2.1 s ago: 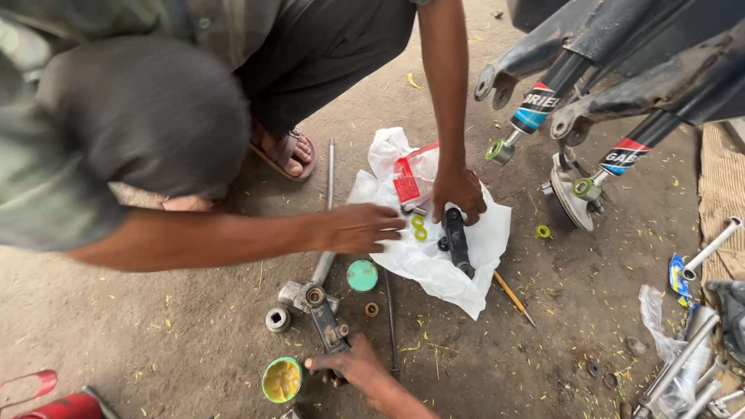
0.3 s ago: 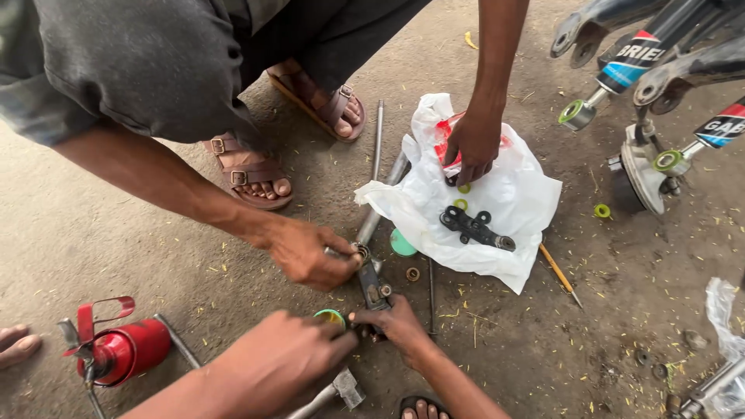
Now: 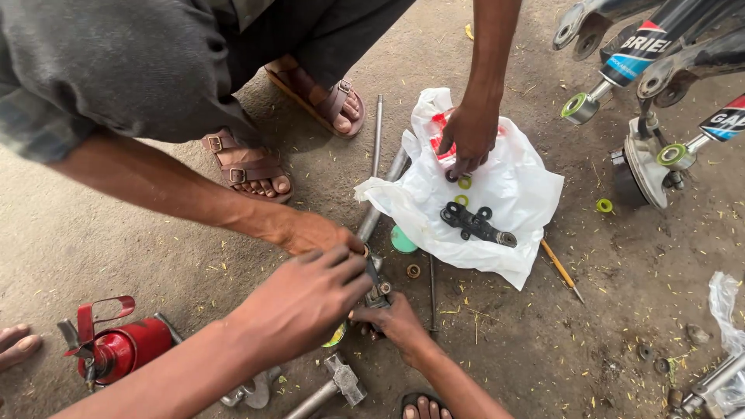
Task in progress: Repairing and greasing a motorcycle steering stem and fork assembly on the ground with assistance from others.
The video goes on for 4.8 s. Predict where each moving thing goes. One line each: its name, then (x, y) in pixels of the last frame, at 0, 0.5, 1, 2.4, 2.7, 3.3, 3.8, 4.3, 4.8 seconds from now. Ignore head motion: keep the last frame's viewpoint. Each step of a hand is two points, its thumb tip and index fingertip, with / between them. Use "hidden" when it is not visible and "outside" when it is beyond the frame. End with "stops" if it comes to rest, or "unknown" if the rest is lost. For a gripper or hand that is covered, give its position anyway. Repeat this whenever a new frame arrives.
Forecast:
black metal suspension link arm: (374, 286) (377, 291) (365, 273) (373, 264) (373, 271) (372, 268) (371, 261) stops
steel hammer with long metal handle: (317, 398) (317, 398) (314, 396) (334, 399) (310, 327) (315, 294) (313, 306) (296, 316) (273, 330)
left hand: (341, 310)/(357, 286) (365, 263)/(383, 235) (299, 402)/(306, 381) (343, 415)/(330, 390) (341, 307)/(330, 317) (346, 271)/(335, 289) (347, 267)/(334, 285) (346, 262)/(325, 291) (333, 267)/(315, 286)
right hand: (352, 315)/(359, 312) (357, 313)/(363, 314) (359, 308)/(381, 297) (381, 291)/(390, 258) (383, 291)/(389, 247) (392, 290)/(393, 247) (389, 287)/(390, 247) (381, 285)/(384, 247) (385, 285)/(389, 252)

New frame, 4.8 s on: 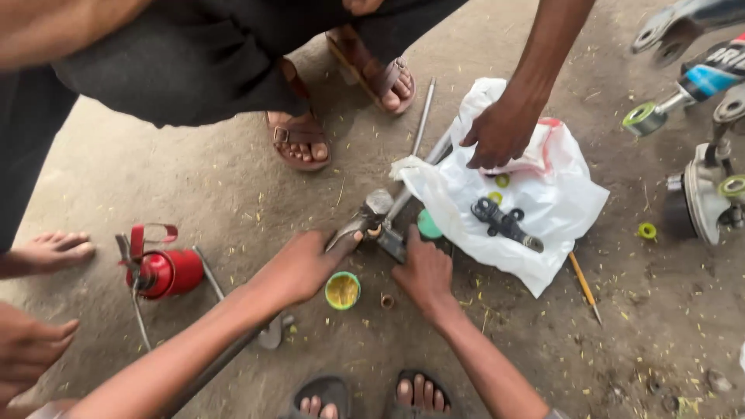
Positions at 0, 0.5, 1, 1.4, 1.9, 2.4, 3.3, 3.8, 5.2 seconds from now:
steel hammer with long metal handle: (291, 285) (307, 278) (323, 280) (321, 283) (319, 292) (294, 288) (311, 290) (304, 285) (322, 277)
left hand: (354, 238)/(336, 254) (362, 247)/(346, 255) (374, 251)/(359, 258) (370, 254)/(354, 260) (362, 252)/(347, 257) (353, 245)/(334, 263) (365, 248)/(342, 259) (359, 249)/(334, 261) (376, 245)/(355, 251)

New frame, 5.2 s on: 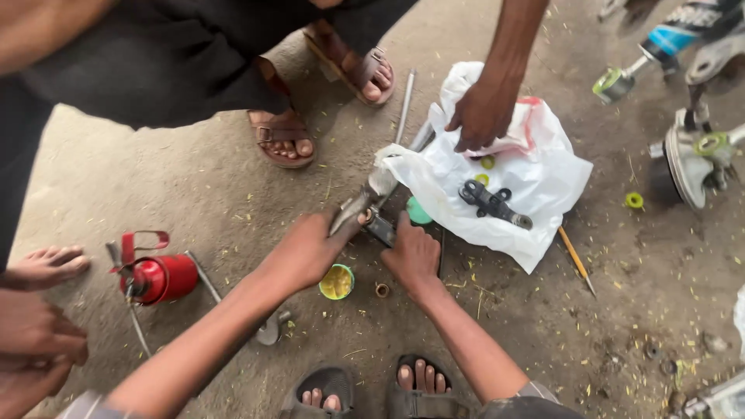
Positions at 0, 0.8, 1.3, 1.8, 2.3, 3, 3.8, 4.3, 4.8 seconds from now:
black metal suspension link arm: (381, 229) (378, 229) (379, 228) (381, 226) (380, 228) (374, 268) (289, 322) stops
steel hammer with long metal handle: (309, 258) (271, 318) (296, 381) (277, 372) (285, 360) (215, 386) stops
left hand: (357, 223)/(340, 232) (310, 306)/(290, 286) (54, 362)/(57, 365) (278, 393)/(271, 364) (296, 364)/(293, 351) (352, 318)/(351, 286) (285, 308)/(298, 310) stops
right hand: (391, 249)/(401, 226) (384, 253)/(401, 222) (380, 251)/(398, 228) (382, 252)/(398, 231) (383, 252)/(399, 230) (371, 289)/(385, 276) (327, 304)/(318, 272) (322, 296)/(319, 275) (324, 301)/(332, 280)

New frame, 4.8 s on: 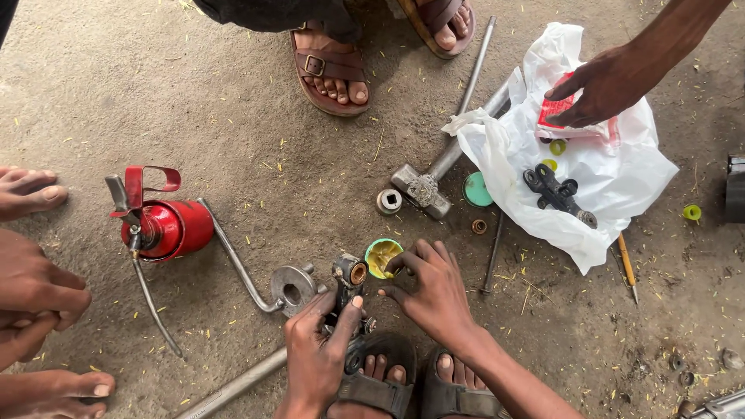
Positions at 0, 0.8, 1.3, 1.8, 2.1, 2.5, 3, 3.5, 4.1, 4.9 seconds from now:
black metal suspension link arm: (348, 308) (342, 309) (340, 310) (334, 312) (363, 325) (438, 332) (432, 331) (394, 310) (294, 328) (333, 312)
left hand: (356, 302)/(351, 299) (350, 305)/(350, 305) (347, 306)/(351, 308) (339, 307)/(341, 302) (397, 336)/(389, 319) (455, 351)/(456, 309) (448, 346)/(444, 303) (423, 319)/(413, 306) (324, 317)/(318, 310) (358, 320)/(343, 295)
right hand: (382, 293)/(395, 271) (406, 291)/(394, 279) (398, 291)/(399, 281) (412, 286)/(416, 249) (515, 309)/(481, 254) (541, 316)/(493, 258) (546, 313)/(522, 260) (484, 309)/(488, 280) (389, 312)/(369, 298) (404, 289)/(370, 272)

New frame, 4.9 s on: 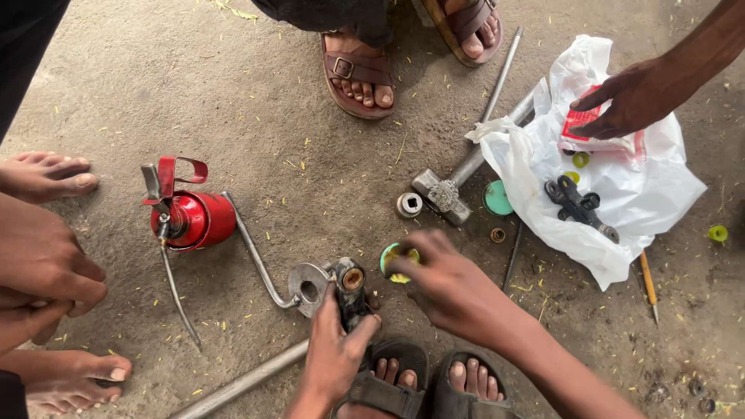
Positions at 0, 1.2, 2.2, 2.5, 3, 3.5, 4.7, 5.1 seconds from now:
black metal suspension link arm: (352, 308) (411, 302) (413, 327) (409, 306) (405, 311) (420, 302) (344, 299) (346, 300)
left hand: (376, 318)/(361, 293) (429, 328)/(391, 273) (418, 346)/(420, 302) (424, 323)/(426, 294) (419, 317)/(424, 291) (427, 322)/(425, 290) (357, 311)/(344, 287) (359, 314)/(346, 287)
right hand: (423, 292)/(393, 272) (468, 332)/(469, 280) (580, 300)/(559, 344) (464, 392)/(491, 372) (483, 414)/(482, 381) (482, 379)/(472, 376) (400, 331)/(384, 316) (405, 313)/(387, 299)

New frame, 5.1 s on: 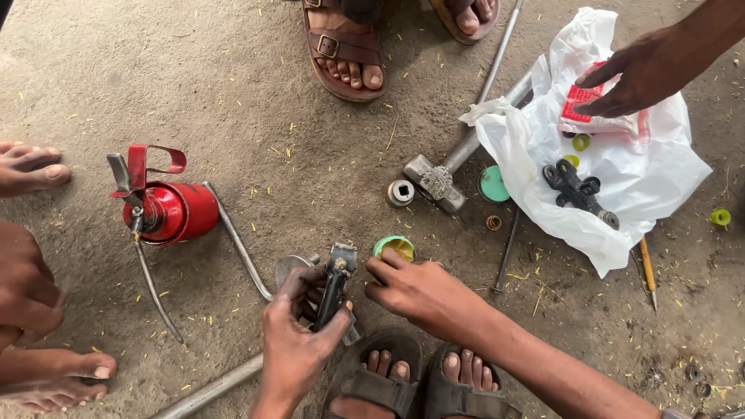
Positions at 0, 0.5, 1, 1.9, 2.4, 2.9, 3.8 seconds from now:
black metal suspension link arm: (333, 293) (369, 287) (391, 281) (399, 283) (407, 284) (397, 277) (409, 338)
left hand: (347, 307)/(332, 279) (368, 301)/(361, 262) (382, 303)/(385, 262) (382, 312)/(399, 266) (393, 318)/(407, 272) (380, 298)/(397, 259) (407, 342)/(418, 337)
right hand: (398, 303)/(378, 289) (423, 348)/(423, 335) (458, 345)/(458, 331) (460, 397)/(475, 366) (491, 352)/(492, 362) (453, 393)/(465, 365) (596, 308)/(569, 364)

